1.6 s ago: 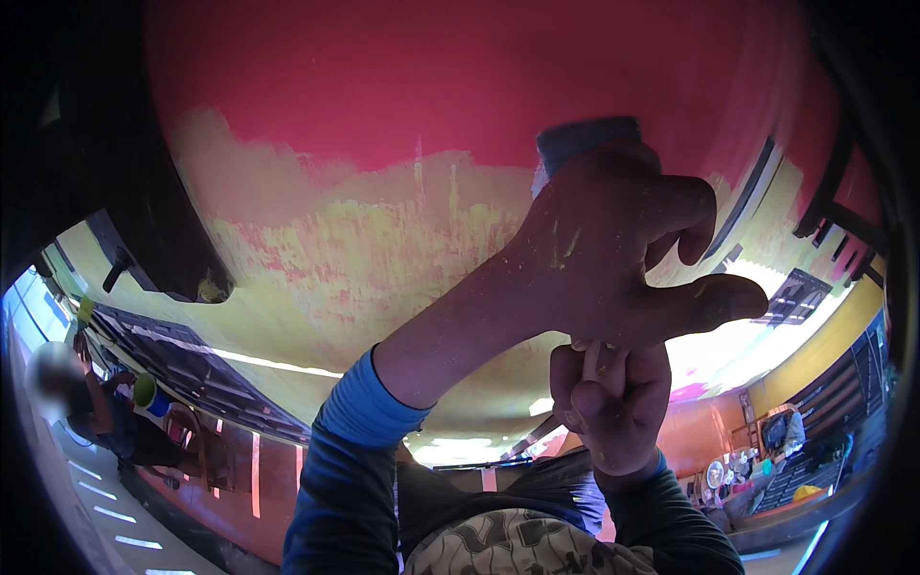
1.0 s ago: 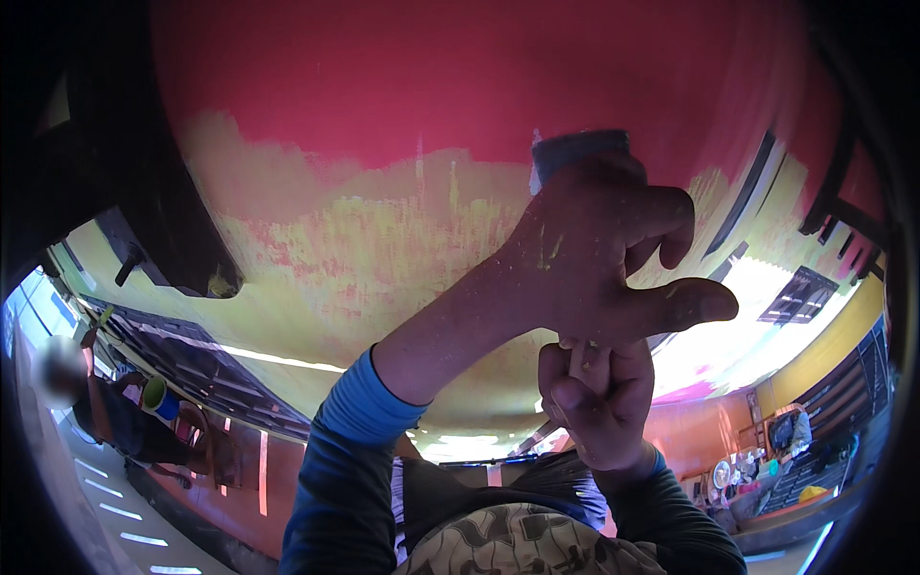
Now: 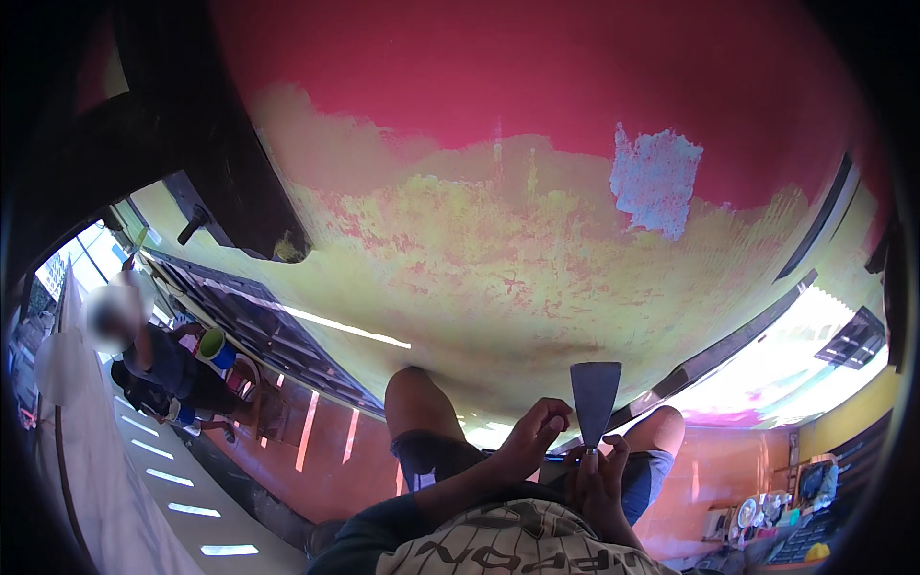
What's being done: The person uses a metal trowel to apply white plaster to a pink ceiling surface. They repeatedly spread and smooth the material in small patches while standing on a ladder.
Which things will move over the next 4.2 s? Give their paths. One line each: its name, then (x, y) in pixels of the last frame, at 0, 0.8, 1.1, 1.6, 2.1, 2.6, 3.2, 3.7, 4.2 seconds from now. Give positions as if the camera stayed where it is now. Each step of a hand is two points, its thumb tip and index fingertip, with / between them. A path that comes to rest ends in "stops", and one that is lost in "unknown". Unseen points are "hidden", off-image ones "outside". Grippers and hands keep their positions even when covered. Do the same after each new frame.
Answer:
metal putty knife with wooden handle: (594, 414) (586, 415) (579, 416) (579, 425) (570, 441) (606, 356) (645, 285) (651, 290) (649, 279)
left hand: (568, 430)/(570, 411) (553, 481)/(559, 461) (551, 476)/(559, 459) (552, 498)/(557, 487) (544, 512)/(549, 507) (584, 445)/(591, 445) (633, 391)/(638, 386) (642, 397)/(648, 401) (643, 386)/(646, 390)
right hand: (592, 458)/(602, 436) (553, 443)/(552, 430) (569, 438)/(559, 423) (582, 410)/(587, 394) (568, 445)/(582, 420) (612, 337)/(609, 315) (597, 263)/(629, 263) (615, 265)/(635, 274) (616, 257)/(641, 275)

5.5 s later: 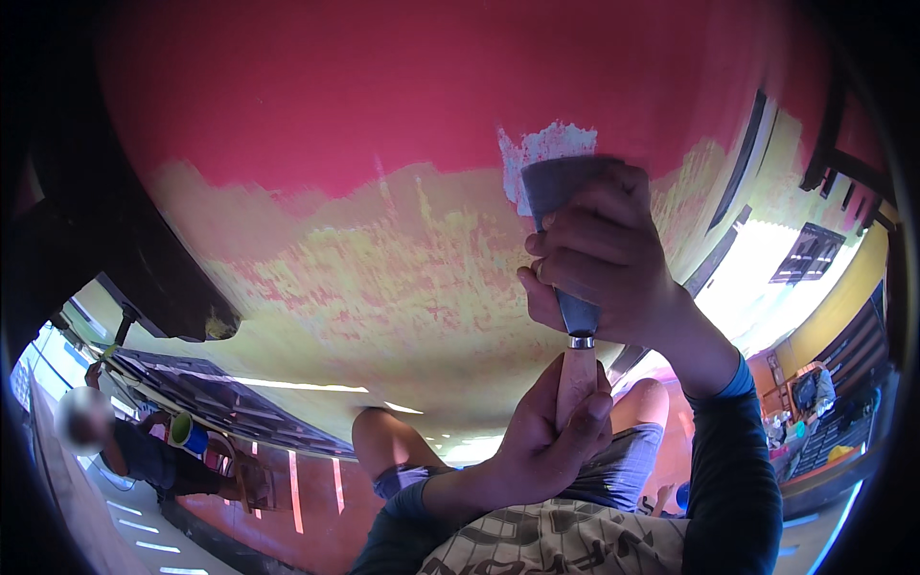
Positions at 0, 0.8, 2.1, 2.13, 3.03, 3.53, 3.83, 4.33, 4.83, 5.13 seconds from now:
metal putty knife with wooden handle: (578, 285) (571, 268) (570, 269) (567, 260) (575, 261) (580, 291) (582, 291) (578, 262) (572, 272) (573, 276)

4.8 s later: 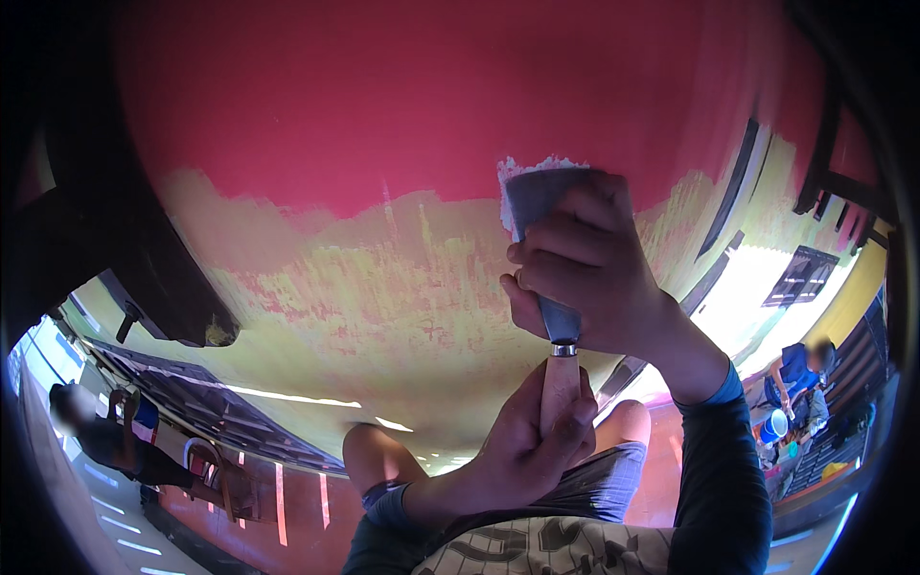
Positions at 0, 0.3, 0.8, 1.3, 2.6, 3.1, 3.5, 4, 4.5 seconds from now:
metal putty knife with wooden handle: (561, 298) (562, 301) (551, 288) (552, 284) (525, 404) (555, 434) (505, 443) (569, 359) (584, 313)
left hand: (591, 407)/(587, 409) (584, 402)/(582, 401) (575, 400)/(569, 402) (566, 401)/(569, 402) (520, 473)/(533, 473) (471, 443)/(496, 430) (407, 469)/(418, 408) (575, 460)/(576, 397) (632, 337)/(638, 295)
right hand: (527, 292)/(538, 287) (520, 278)/(534, 278) (510, 276)/(525, 272) (515, 291)/(527, 282) (586, 428)/(603, 352) (540, 470)/(535, 462) (523, 500)/(521, 488) (573, 426)/(575, 394) (561, 420)/(567, 400)

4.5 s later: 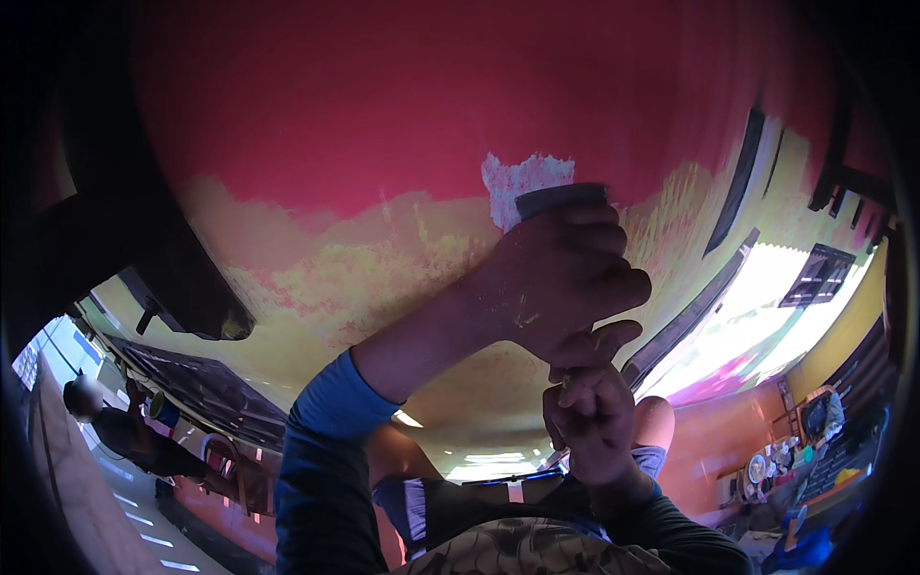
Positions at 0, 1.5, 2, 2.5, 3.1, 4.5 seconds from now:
metal putty knife with wooden handle: (575, 309) (569, 298) (569, 301) (572, 274) (560, 304) (580, 284)
left hand: (623, 333)/(628, 291) (623, 334)/(615, 287) (629, 325)/(618, 280) (632, 304)/(611, 260) (619, 331)/(597, 292) (640, 297)/(624, 264)
right hand: (554, 415)/(558, 395) (545, 426)/(540, 381) (549, 417)/(550, 394) (550, 409)/(553, 377) (543, 418)/(550, 398) (558, 398)/(569, 376)

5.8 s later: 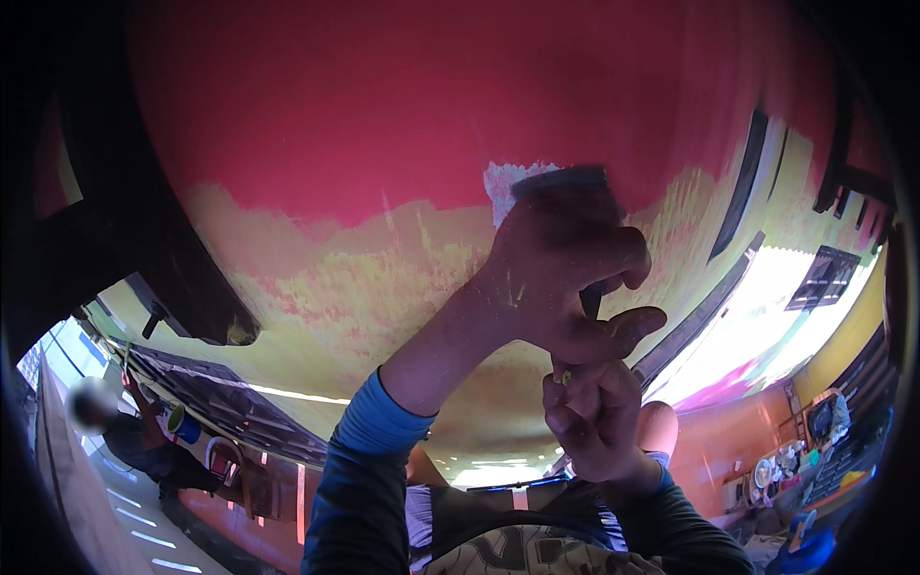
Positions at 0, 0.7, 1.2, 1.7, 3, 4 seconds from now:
metal putty knife with wooden handle: (578, 295) (574, 268) (566, 278) (506, 468) (562, 341) (552, 303)
left hand: (647, 317)/(621, 279) (647, 283)/(615, 251) (632, 277)/(611, 259) (449, 426)/(457, 406) (526, 374)/(543, 375) (545, 391)/(511, 363)
right hand: (541, 418)/(558, 383) (547, 414)/(565, 381) (531, 397)/(546, 367) (523, 522)/(524, 516) (554, 335)/(543, 334) (532, 285)/(533, 264)

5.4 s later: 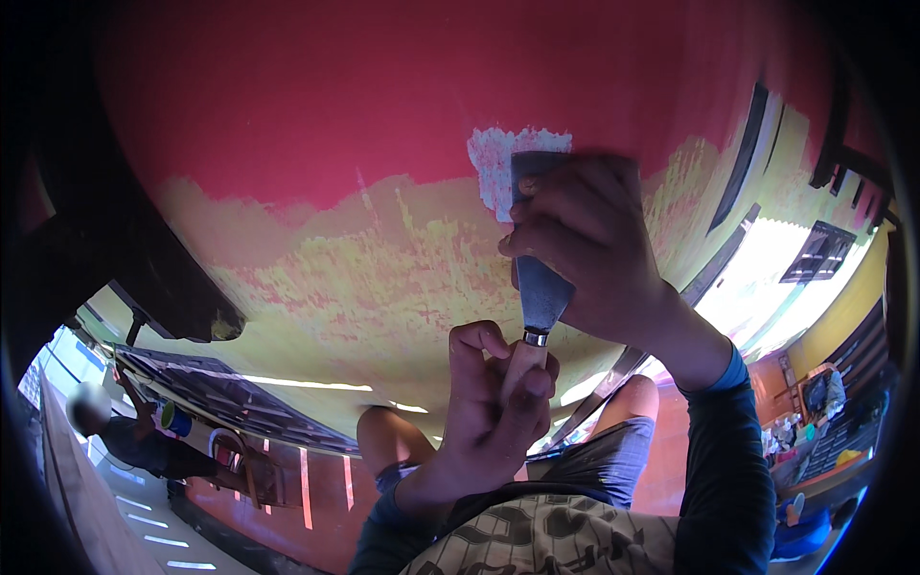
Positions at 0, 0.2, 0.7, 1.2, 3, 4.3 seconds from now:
metal putty knife with wooden handle: (546, 286) (547, 279) (548, 266) (547, 294) (554, 283) (542, 288)
left hand: (541, 373)/(506, 339) (543, 373)/(508, 341) (538, 367)/(505, 340) (542, 369)/(521, 346) (544, 372)/(527, 356) (528, 364)/(514, 351)

